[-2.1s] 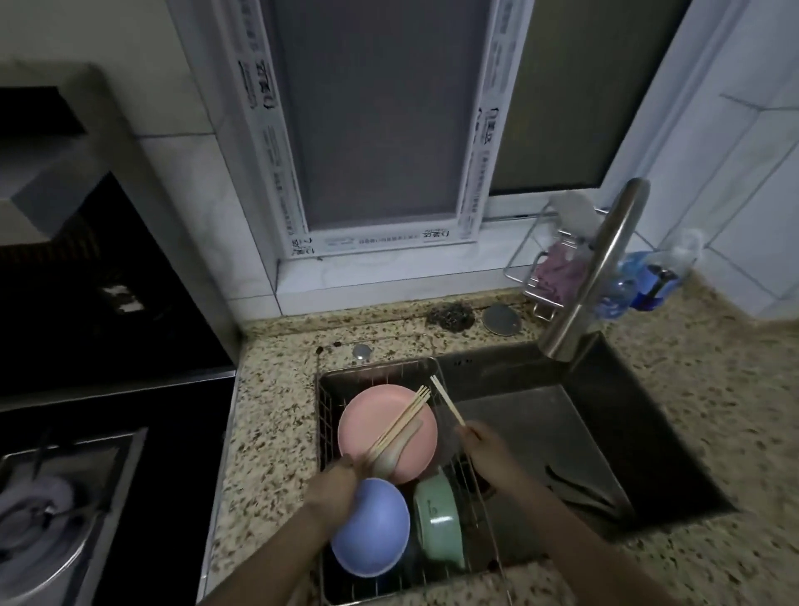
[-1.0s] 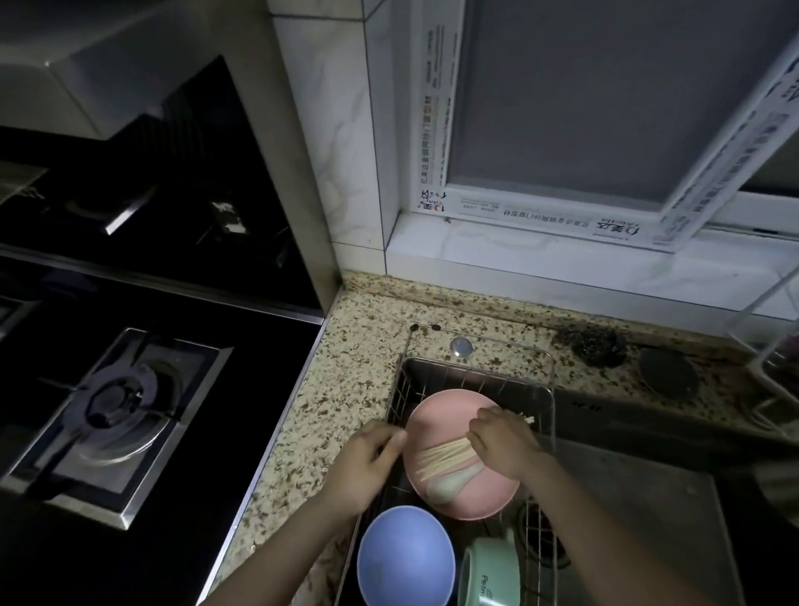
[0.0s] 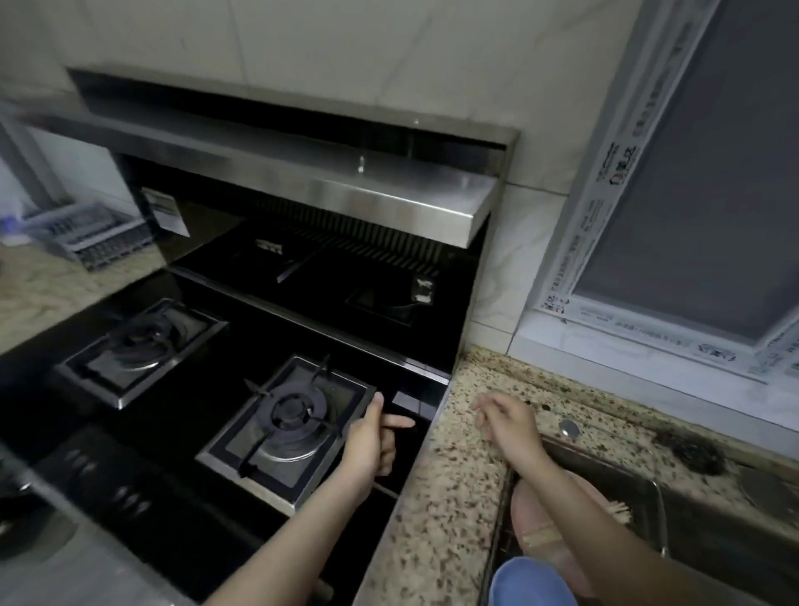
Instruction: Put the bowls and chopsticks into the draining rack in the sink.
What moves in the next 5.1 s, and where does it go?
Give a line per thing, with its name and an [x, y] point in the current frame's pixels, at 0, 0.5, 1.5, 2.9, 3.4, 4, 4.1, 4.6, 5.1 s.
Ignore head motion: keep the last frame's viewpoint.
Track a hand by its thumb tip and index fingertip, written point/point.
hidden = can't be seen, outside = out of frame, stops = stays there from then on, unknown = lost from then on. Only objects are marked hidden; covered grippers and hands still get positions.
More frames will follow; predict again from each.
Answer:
small pink bowl: hidden outside outside outside outside [11, 281] [17, 294] [100, 422] [343, 529]
cream plastic spoon: hidden outside outside outside outside outside outside [61, 436] [310, 538]
left hand: [378, 395]/[410, 427] outside outside outside outside outside outside/[0, 284] [48, 398]/[68, 396] [302, 480]/[319, 485]
right hand: [481, 400]/[471, 415] [140, 384]/[117, 407] outside outside [3, 236]/[2, 241] [29, 253]/[8, 273] [32, 279]/[5, 295] [89, 495]/[18, 527] outside

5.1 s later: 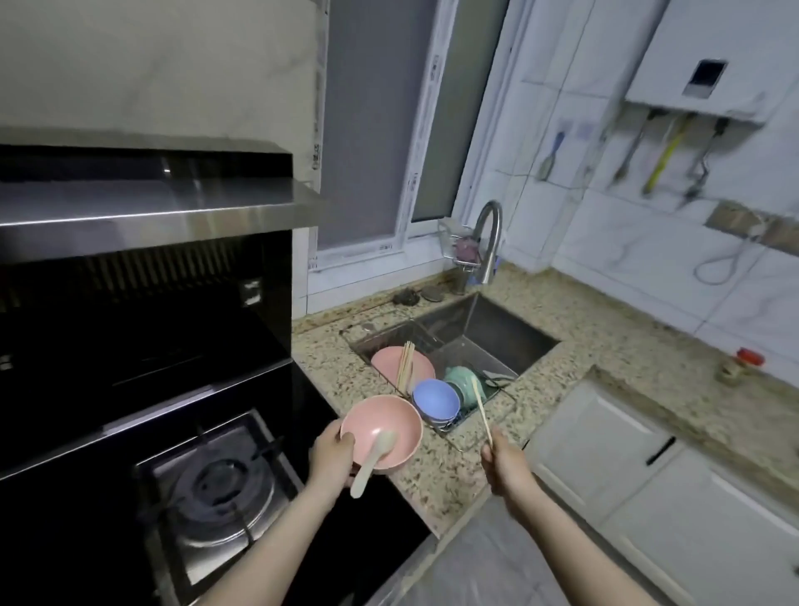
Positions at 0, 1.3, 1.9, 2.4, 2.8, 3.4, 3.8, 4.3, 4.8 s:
small pink bowl: [381, 434] [374, 357] [378, 350] [383, 326] [383, 325] [371, 337] [368, 342] [386, 340] [436, 358]
cream plastic spoon: [373, 460] [375, 385] [378, 379] [390, 340] [407, 319] [426, 364] [420, 368] [417, 371] hidden
pair of wooden chopsticks: [483, 414] [418, 351] hidden hidden hidden hidden hidden hidden hidden
left hand: [343, 438]/[357, 423] [349, 384]/[348, 375] [358, 378]/[351, 372] [385, 344]/[354, 349] [381, 349]/[351, 347] [360, 359]/[346, 360] [360, 366]/[347, 367] [371, 365]/[358, 364] [408, 361]/[413, 372]
right hand: [490, 426]/[495, 461] [413, 359]/[404, 361] [391, 349]/[385, 353] [403, 341]/[404, 351] [423, 322]/[428, 322] [431, 360]/[434, 358] [428, 361]/[426, 355] [422, 336]/[418, 343] [441, 355]/[432, 353]

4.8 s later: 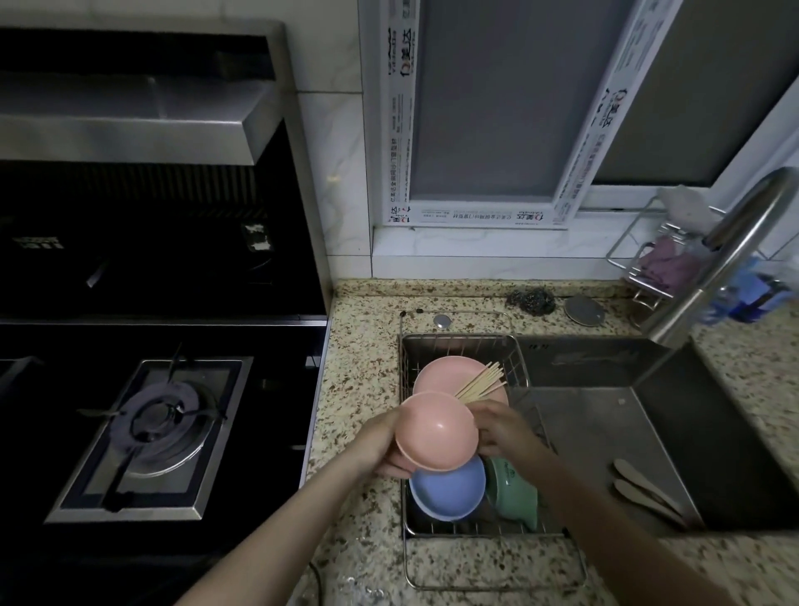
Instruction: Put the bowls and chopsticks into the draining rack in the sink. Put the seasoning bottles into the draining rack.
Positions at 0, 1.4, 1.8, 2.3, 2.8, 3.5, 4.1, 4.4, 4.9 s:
small pink bowl: [436, 431] [452, 476] stops
left hand: [406, 407]/[412, 423] [298, 350]/[286, 370] [65, 391]/[31, 430] outside outside outside outside outside outside
right hand: [473, 424]/[461, 413] [388, 339]/[384, 361] [226, 335]/[225, 367] outside outside outside outside outside outside

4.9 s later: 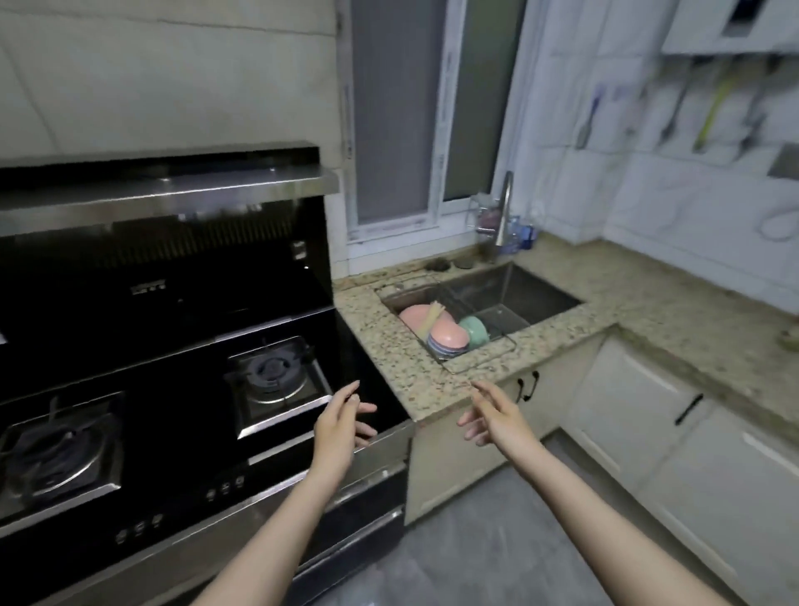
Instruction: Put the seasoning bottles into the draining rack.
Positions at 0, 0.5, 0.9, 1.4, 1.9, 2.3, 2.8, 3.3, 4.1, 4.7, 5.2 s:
seasoning jar with red lid: hidden outside outside outside outside outside outside [730, 275] [539, 295] [297, 489] outside
clear spice bottle with white stuffing: hidden outside outside outside outside outside outside outside [595, 255] [345, 345] [32, 435]
left hand: [353, 399]/[360, 384] [627, 371]/[633, 371] [748, 368]/[759, 372] outside [787, 330]/outside outside/[796, 319] outside [744, 265]/[722, 274] [550, 276]/[523, 286] [276, 490]/[271, 482] outside
right hand: [472, 396]/[468, 386] [752, 408]/[735, 401] outside outside outside outside outside outside/[787, 280] [588, 237]/[571, 242] [328, 328]/[318, 349] outside

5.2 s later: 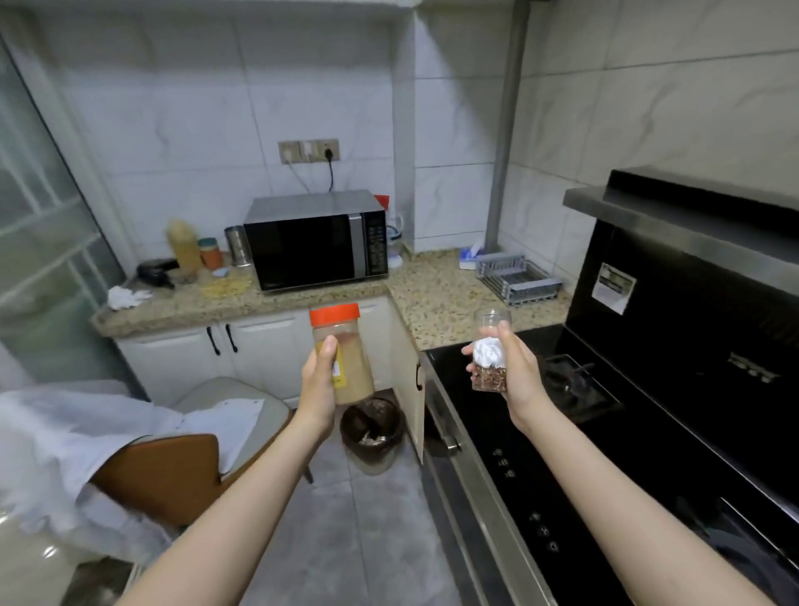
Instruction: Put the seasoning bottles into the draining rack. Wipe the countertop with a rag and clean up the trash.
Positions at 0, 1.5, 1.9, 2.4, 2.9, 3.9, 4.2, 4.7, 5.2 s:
seasoning jar with red lid: [342, 354] [441, 231] [493, 233] [528, 251] [533, 259] [523, 258] [523, 258] [523, 258] hidden
clear spice bottle with white stuffing: [491, 352] [503, 246] [532, 256] [544, 264] [543, 270] [534, 268] [534, 268] [534, 268] hidden
left hand: [338, 337]/[349, 341] [446, 237]/[441, 232] [501, 244]/[496, 230] [531, 261]/[531, 252] [535, 270]/[536, 259] [500, 221]/[485, 227] [483, 230]/[466, 236] [511, 268]/[483, 270] [570, 381]/[521, 369]
right hand: [497, 324]/[478, 337] [497, 248]/[508, 247] [526, 261]/[541, 255] [541, 265]/[550, 265] [540, 273]/[555, 271] [522, 238]/[518, 247] [510, 250]/[502, 256] [527, 297]/[511, 300] [573, 494]/[527, 492]

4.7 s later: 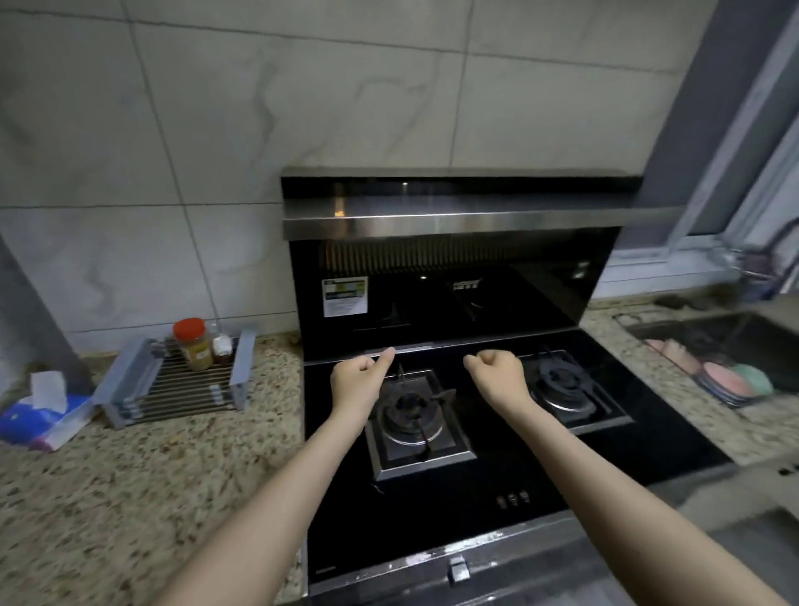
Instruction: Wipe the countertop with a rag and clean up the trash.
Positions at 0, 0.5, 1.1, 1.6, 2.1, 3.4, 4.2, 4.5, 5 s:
gray rag: hidden hidden hidden [734, 247] [734, 247] [734, 247] [727, 248] [727, 251] [756, 242]
curved metal faucet: hidden outside outside outside outside outside [795, 225] stops
left hand: [390, 351]/[369, 387] [654, 373]/[641, 408] outside outside outside outside outside outside outside/[797, 228]
right hand: [469, 360]/[491, 376] [772, 418]/outside outside outside outside outside [767, 259]/[753, 253] [765, 257]/[765, 255] [795, 219]/[793, 220]

